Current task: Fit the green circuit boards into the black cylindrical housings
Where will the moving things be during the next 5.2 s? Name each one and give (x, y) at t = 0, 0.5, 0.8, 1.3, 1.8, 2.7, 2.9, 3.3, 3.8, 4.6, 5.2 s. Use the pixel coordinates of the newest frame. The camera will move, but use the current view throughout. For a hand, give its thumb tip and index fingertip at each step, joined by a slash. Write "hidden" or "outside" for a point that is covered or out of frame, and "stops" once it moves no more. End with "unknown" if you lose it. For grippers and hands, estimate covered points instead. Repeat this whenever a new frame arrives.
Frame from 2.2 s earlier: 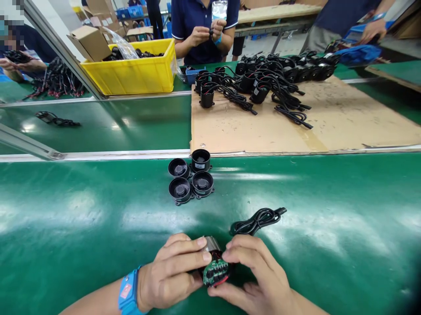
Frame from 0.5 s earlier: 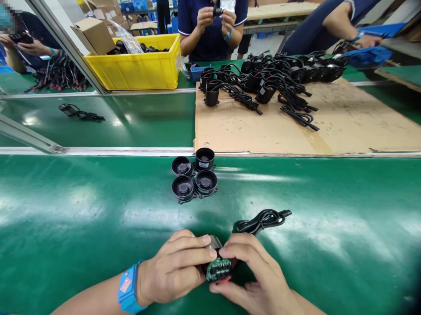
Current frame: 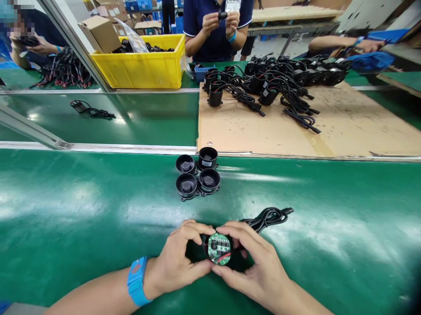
green circuit board assembly with black cable: (219, 249) (237, 234) (229, 218) (203, 224) (206, 223) (204, 229) (206, 231) (208, 249) (206, 243) (206, 234) hidden
black cylindrical housing: (187, 186) (187, 187) (197, 208) (200, 225) (202, 226) (204, 231) (206, 232) (208, 251) (206, 243) (206, 235) hidden
left hand: (213, 260)/(201, 247) (193, 206)/(176, 179) (205, 225)/(194, 199) (213, 244)/(200, 217) (212, 249)/(209, 210) (214, 262)/(211, 217) (214, 263)/(213, 219) (215, 262)/(214, 216) (212, 262)/(211, 214) (208, 280)/(211, 211) (149, 129)/(139, 121)
right hand: (216, 261)/(219, 233) (232, 243)/(239, 223) (223, 230)/(228, 205) (204, 235)/(203, 213) (218, 242)/(212, 206) (239, 221)/(238, 215) (238, 223)/(236, 216) (237, 220)/(236, 217) (240, 221)/(240, 218) (199, 258)/(205, 217) unknown

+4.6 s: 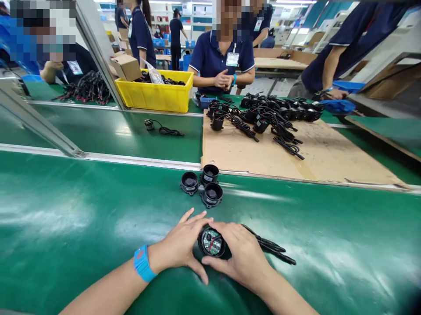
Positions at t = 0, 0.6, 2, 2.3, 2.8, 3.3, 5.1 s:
green circuit board assembly with black cable: (212, 242) hidden (221, 127) stops
green circuit board assembly with black cable: (149, 125) (149, 125) (182, 104) (204, 208) (205, 243) (207, 242) outside
black cylindrical housing: (211, 243) hidden (220, 131) stops
left hand: (213, 288)/(215, 222) (162, 145)/(154, 138) (193, 122)/(176, 95) (219, 225)/(204, 187) (210, 270)/(210, 230) (210, 259)/(212, 229) outside

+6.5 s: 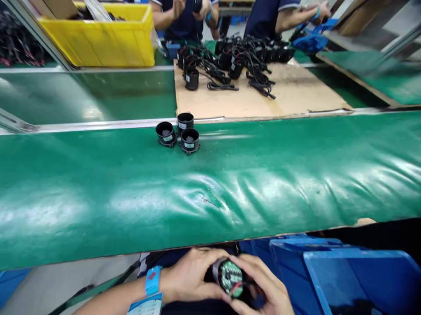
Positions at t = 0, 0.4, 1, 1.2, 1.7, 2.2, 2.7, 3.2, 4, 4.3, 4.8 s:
green circuit board assembly with black cable: (231, 278) (290, 214) (211, 138) (192, 160) (182, 171) (187, 176) (184, 173) (180, 172) (174, 176) (182, 174) (185, 176)
black cylindrical housing: (189, 141) (189, 141) (187, 161) (183, 179) (182, 181) (183, 180) (177, 175) (178, 172) (178, 176) (182, 175) (184, 176)
left hand: (237, 305)/(235, 263) (200, 199)/(185, 163) (189, 175)/(180, 142) (187, 194)/(178, 156) (188, 193)/(186, 164) (192, 195)/(189, 168) (187, 186)/(186, 163) (189, 185)/(180, 160) (188, 187)/(178, 157) (190, 188)/(181, 158) (192, 192)/(184, 162)
right hand: (230, 295)/(229, 259) (285, 220)/(304, 205) (208, 141)/(212, 131) (190, 167)/(194, 147) (181, 175)/(186, 165) (184, 181)/(184, 170) (181, 173)/(185, 158) (192, 191)/(187, 154) (215, 154)/(216, 158) (219, 153)/(220, 157) (230, 152)/(234, 159)

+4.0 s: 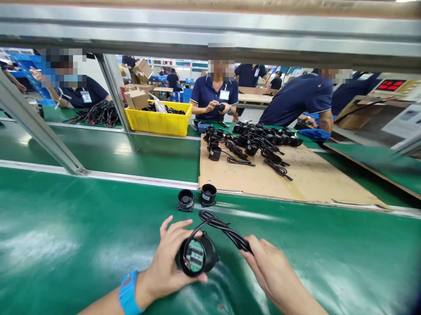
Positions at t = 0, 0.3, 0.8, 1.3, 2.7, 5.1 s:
green circuit board assembly with black cable: (194, 255) (202, 255) (205, 255) (205, 254) (203, 259) (206, 231)
black cylindrical housing: (197, 255) (203, 255) (204, 258) (205, 258) (205, 259) (195, 233)
left hand: (206, 273)/(200, 229) (209, 277)/(203, 232) (211, 284)/(205, 236) (208, 286)/(209, 248) (210, 290)/(209, 243) (203, 242)/(200, 213)
right hand: (242, 244)/(241, 246) (247, 246)/(246, 247) (257, 245)/(260, 251) (235, 253)/(232, 224) (216, 288)/(213, 243) (246, 248)/(248, 243)

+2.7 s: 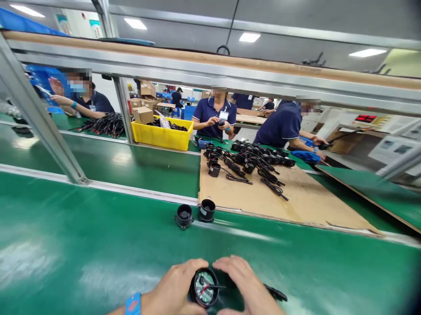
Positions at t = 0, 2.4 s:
green circuit board assembly with black cable: (205, 286) (210, 254)
black cylindrical housing: (205, 288) (196, 257)
left hand: outside/(209, 269) (204, 267)/(201, 235)
right hand: outside/(213, 270) (248, 276)/(250, 271)

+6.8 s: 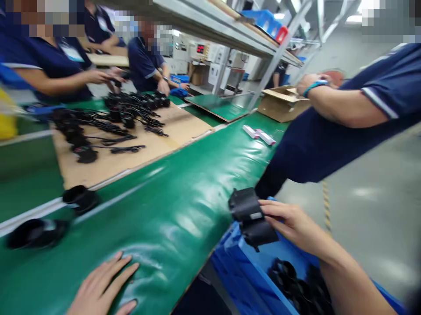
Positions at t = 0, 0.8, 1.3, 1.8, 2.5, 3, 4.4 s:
black cylindrical housing: (36, 234) (36, 234) (36, 234) (36, 234) (36, 234) (36, 234) (45, 233)
black cylindrical housing: hidden (63, 256) (38, 258) (39, 257) (41, 257) (45, 258) (81, 231)
black cylindrical housing: (245, 205) (88, 222) (88, 222) (114, 204) (100, 194) (100, 194) hidden
black cylindrical housing: hidden (108, 219) (118, 213) (132, 184) (122, 181) stops
black cylindrical housing: (259, 232) (104, 248) (104, 248) (104, 248) (101, 249) (117, 226) (109, 212)
left hand: (129, 298)/(135, 266) (76, 269)/(65, 252) (64, 250)/(51, 232) (116, 212)/(113, 190) (63, 208)/(58, 192) (68, 266)/(41, 237) (43, 248)/(32, 223)
right hand: (260, 217)/(249, 215) (111, 208)/(111, 208) (123, 218)/(106, 205) (136, 188)/(125, 175) (95, 268)/(86, 230) (112, 241)/(100, 213) (75, 209)/(66, 202)

